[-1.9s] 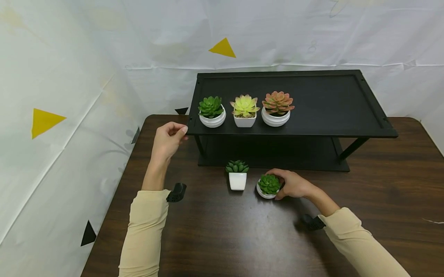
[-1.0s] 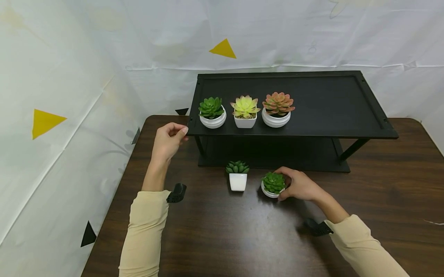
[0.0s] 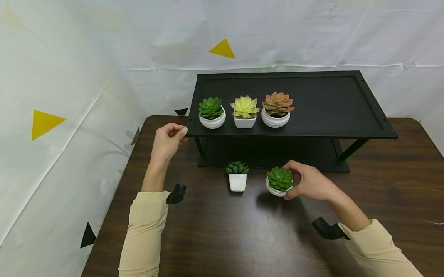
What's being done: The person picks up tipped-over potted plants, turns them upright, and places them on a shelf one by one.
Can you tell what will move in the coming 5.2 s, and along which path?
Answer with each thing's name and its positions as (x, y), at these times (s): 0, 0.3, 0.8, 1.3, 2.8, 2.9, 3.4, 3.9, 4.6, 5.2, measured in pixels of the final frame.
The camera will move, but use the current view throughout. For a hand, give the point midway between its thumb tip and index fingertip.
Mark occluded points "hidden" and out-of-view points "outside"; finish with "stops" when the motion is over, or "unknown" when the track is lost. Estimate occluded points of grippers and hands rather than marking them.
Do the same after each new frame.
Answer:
green succulent in round white pot: (280, 182) (283, 177) (288, 167) (291, 158) (307, 131) (309, 129) (310, 124) (309, 120) (308, 115) (309, 113)
right hand: (281, 183) (285, 179) (289, 171) (291, 162) (307, 136) (308, 134) (310, 128) (307, 124) (307, 118) (307, 116)

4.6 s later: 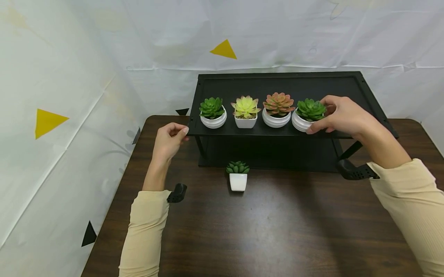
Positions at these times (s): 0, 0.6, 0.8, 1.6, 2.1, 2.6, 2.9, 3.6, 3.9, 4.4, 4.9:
right hand: (307, 118) (308, 116) (309, 117) (313, 117) (317, 123) (319, 129) (318, 132) (301, 149) (288, 157) (271, 170) (260, 177)

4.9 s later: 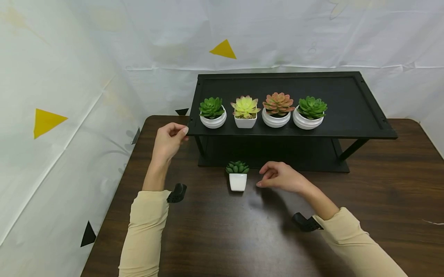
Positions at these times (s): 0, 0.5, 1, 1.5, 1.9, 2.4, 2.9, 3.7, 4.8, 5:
right hand: (259, 177) (251, 182) (247, 180) (245, 177) (242, 176) (237, 174) (236, 178) (233, 176) (239, 180) (242, 181)

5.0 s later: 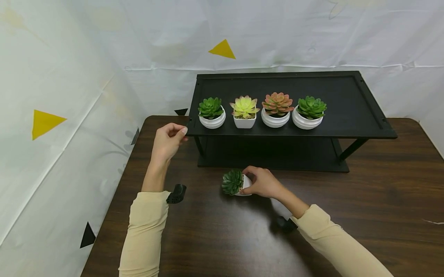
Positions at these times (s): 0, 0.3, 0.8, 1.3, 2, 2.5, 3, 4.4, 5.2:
dark green succulent in square white pot: (237, 183) (241, 184) (248, 187) (248, 187) (248, 188) (251, 188) (260, 184) (326, 147) (349, 124)
right hand: (242, 181) (248, 182) (255, 183) (254, 184) (255, 185) (259, 185) (267, 182) (330, 148) (352, 124)

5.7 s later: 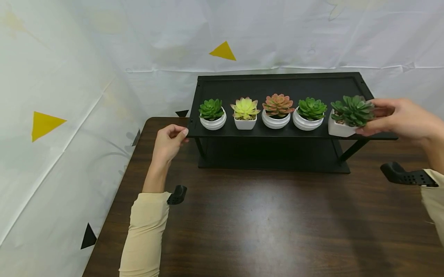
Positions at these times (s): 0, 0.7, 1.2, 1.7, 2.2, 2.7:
right hand: (352, 116) (352, 111) (351, 110) (350, 111) (361, 111) (362, 125)

